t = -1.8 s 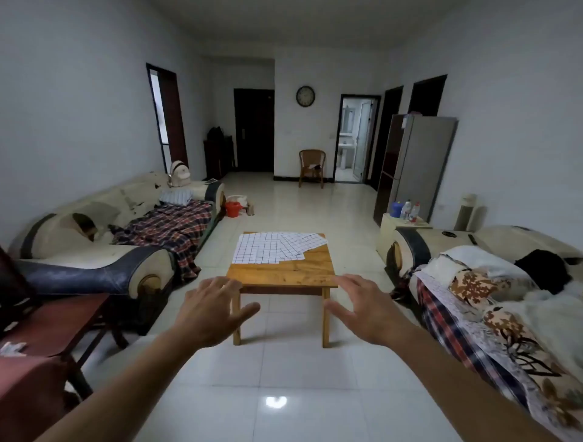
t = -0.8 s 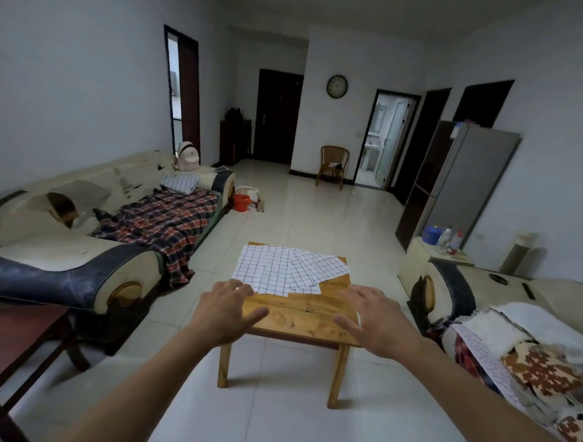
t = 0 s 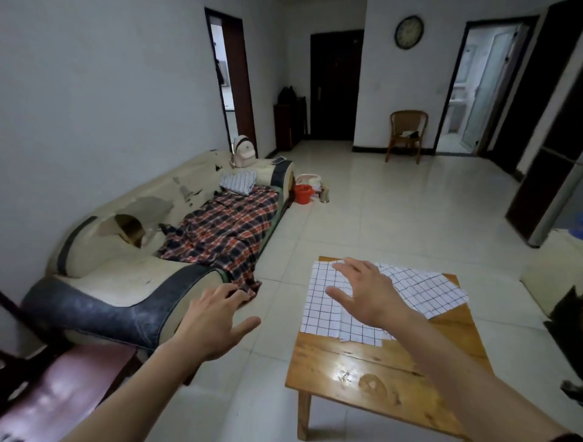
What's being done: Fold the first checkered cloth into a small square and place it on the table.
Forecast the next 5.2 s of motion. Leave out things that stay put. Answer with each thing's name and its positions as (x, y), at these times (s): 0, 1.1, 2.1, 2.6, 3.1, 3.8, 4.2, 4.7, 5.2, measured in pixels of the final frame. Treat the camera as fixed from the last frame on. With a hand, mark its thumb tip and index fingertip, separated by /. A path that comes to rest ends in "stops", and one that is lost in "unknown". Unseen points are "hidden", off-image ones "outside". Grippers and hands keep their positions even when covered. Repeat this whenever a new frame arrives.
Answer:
left hand: (260, 316)/(250, 291) (261, 211)/(264, 206) (326, 163)/(334, 167) (364, 168)/(372, 170) (403, 174)/(414, 183) (376, 199)/(382, 208) (372, 213)/(378, 222) (372, 241)/(375, 250) (360, 263)/(358, 272)
right hand: (327, 285)/(334, 261) (294, 213)/(306, 209) (342, 173)/(355, 175) (375, 175)/(388, 180) (399, 184)/(410, 192) (343, 193)/(338, 202) (332, 209)/(328, 219) (331, 236)/(328, 244) (335, 260)/(332, 267)

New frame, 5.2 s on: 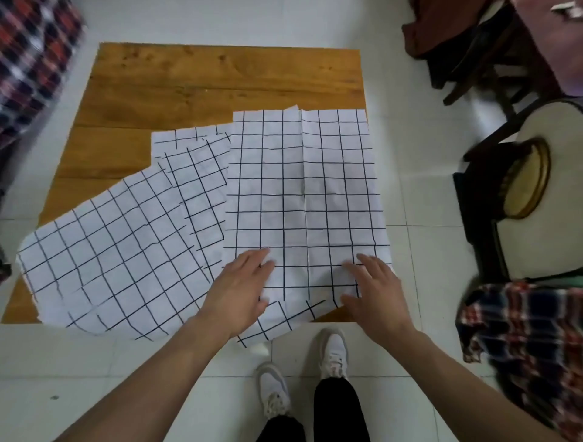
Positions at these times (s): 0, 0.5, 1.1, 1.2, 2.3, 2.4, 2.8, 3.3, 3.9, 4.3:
white checkered cloth: (303, 200) (303, 200) (303, 200) (302, 191) (263, 190) (269, 185) (278, 198) (275, 202) (276, 203) (271, 204)
left hand: (267, 302)/(272, 263) (257, 319)/(271, 271) (262, 276)/(261, 277) (260, 264)/(260, 270) (171, 223)/(170, 223) (189, 199)/(188, 194) (212, 173)/(210, 171) (215, 172)/(216, 168) (217, 186)/(209, 180) (202, 236)/(196, 228)
right hand: (342, 295)/(343, 263) (337, 307)/(341, 268) (346, 297)/(342, 271) (357, 283)/(352, 272) (357, 211)/(353, 213) (346, 190)/(344, 192) (337, 164)/(334, 168) (325, 160)/(323, 163) (334, 179)/(337, 165) (339, 238)/(345, 226)

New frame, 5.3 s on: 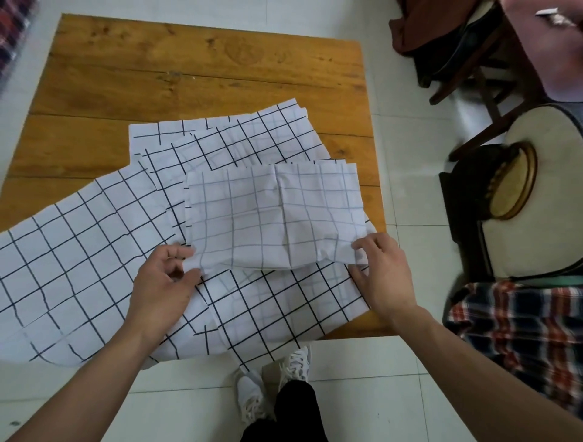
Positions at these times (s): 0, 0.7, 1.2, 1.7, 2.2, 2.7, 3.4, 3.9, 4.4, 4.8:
left hand: (205, 266)/(196, 251) (174, 263)/(169, 242) (203, 274)/(198, 257) (244, 248)/(239, 232) (278, 251)/(261, 209) (285, 210)/(273, 185) (280, 195)/(279, 164) (267, 180)/(265, 173) (267, 194)/(260, 178) (266, 197)/(257, 181)
right hand: (353, 267)/(355, 247) (365, 259)/(361, 256) (334, 258)/(343, 233) (311, 245)/(318, 214) (321, 213)/(327, 187) (331, 189)/(343, 155) (333, 164)/(329, 166) (329, 164)/(330, 164) (329, 165)/(337, 153) (295, 212)/(303, 172)

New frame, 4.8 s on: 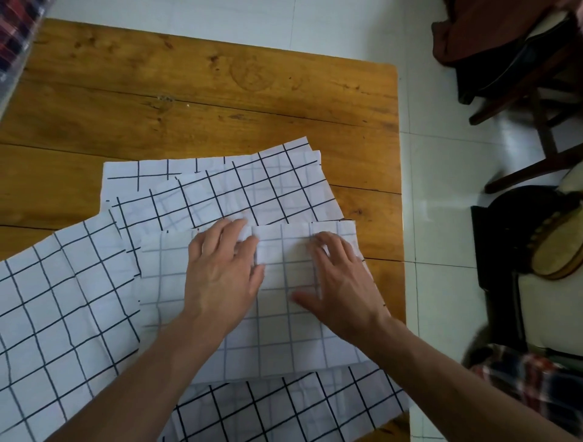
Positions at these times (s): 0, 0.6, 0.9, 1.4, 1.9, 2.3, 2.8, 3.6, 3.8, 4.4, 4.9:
white checkered cloth: (257, 299) (252, 300) (252, 302) (252, 304) (251, 305) (251, 305) (248, 307) (249, 307) (248, 307) (240, 341) (265, 338)
left hand: (257, 267)/(249, 245) (245, 315)/(231, 268) (241, 321)/(224, 272) (219, 338)/(225, 294) (216, 337)/(229, 304) (212, 345)/(215, 304) (190, 343)/(163, 289) (146, 398)/(165, 360) (146, 380)/(150, 370) (181, 431)/(171, 433) (158, 377)/(160, 368)
right hand: (291, 295)/(307, 239) (280, 321)/(308, 239) (253, 351)/(259, 291) (280, 344)/(285, 295) (311, 362)/(315, 320) (332, 371)/(309, 316) (240, 370)/(245, 312) (239, 372)/(246, 313) (242, 372)/(245, 314) (210, 406)/(205, 383) (269, 410)/(267, 394)

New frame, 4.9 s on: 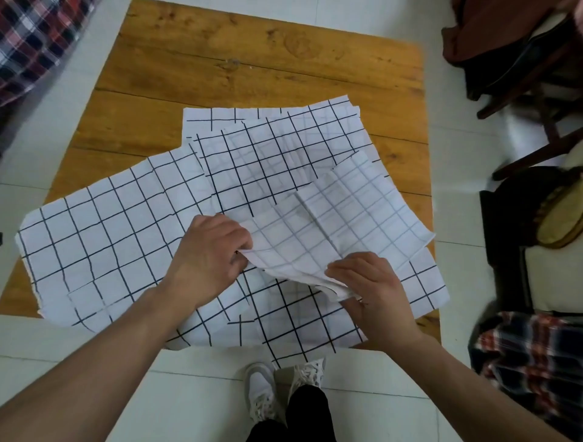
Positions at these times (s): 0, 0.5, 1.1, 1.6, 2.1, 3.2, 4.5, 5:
white checkered cloth: (328, 230) (281, 227) (292, 234) (290, 238) (292, 227) (293, 192) (290, 192) (289, 189)
left hand: (241, 260)/(243, 254) (197, 289)/(202, 284) (236, 310)/(240, 301) (239, 282)/(236, 258) (239, 234)/(240, 241) (250, 203)/(232, 218) (235, 216)/(231, 222) (236, 214)/(234, 221)
right hand: (332, 284)/(330, 273) (322, 260)/(325, 258) (361, 280)/(341, 252) (348, 278)/(340, 248) (366, 250)/(351, 226) (343, 210)/(359, 229) (347, 218)/(354, 221) (346, 216)/(352, 218)

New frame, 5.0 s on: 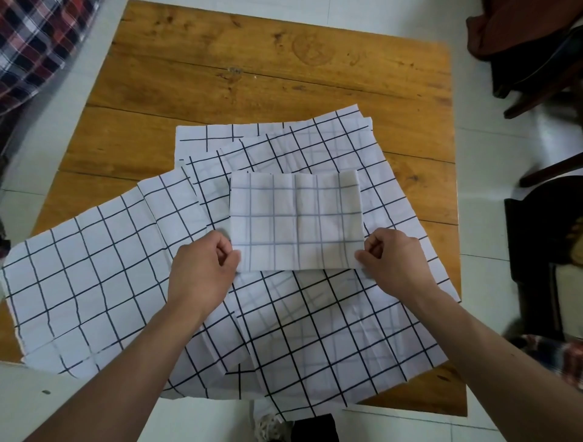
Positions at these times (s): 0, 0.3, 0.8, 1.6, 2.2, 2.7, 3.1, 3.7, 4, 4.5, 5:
white checkered cloth: (296, 221) (295, 222) (295, 223) (296, 223) (296, 222) (295, 223) (295, 222) (295, 223) (291, 226) (297, 249) (304, 270)
left hand: (236, 249)/(233, 258) (238, 249)/(229, 234) (235, 254)/(241, 236) (293, 262)/(291, 228) (235, 266)/(241, 231) (233, 290)/(265, 252) (240, 274)/(250, 247) (239, 269)/(253, 242) (249, 268)/(251, 268) (292, 308)/(284, 298) (243, 304)/(237, 305)
right hand: (360, 250)/(367, 254) (362, 250)/(370, 245) (323, 263)/(338, 194) (337, 272)/(352, 178) (341, 257)/(341, 200) (339, 259)/(345, 199) (332, 267)/(330, 220) (314, 266)/(318, 228) (296, 264)/(310, 221) (299, 291)/(298, 287) (329, 313)/(323, 299)

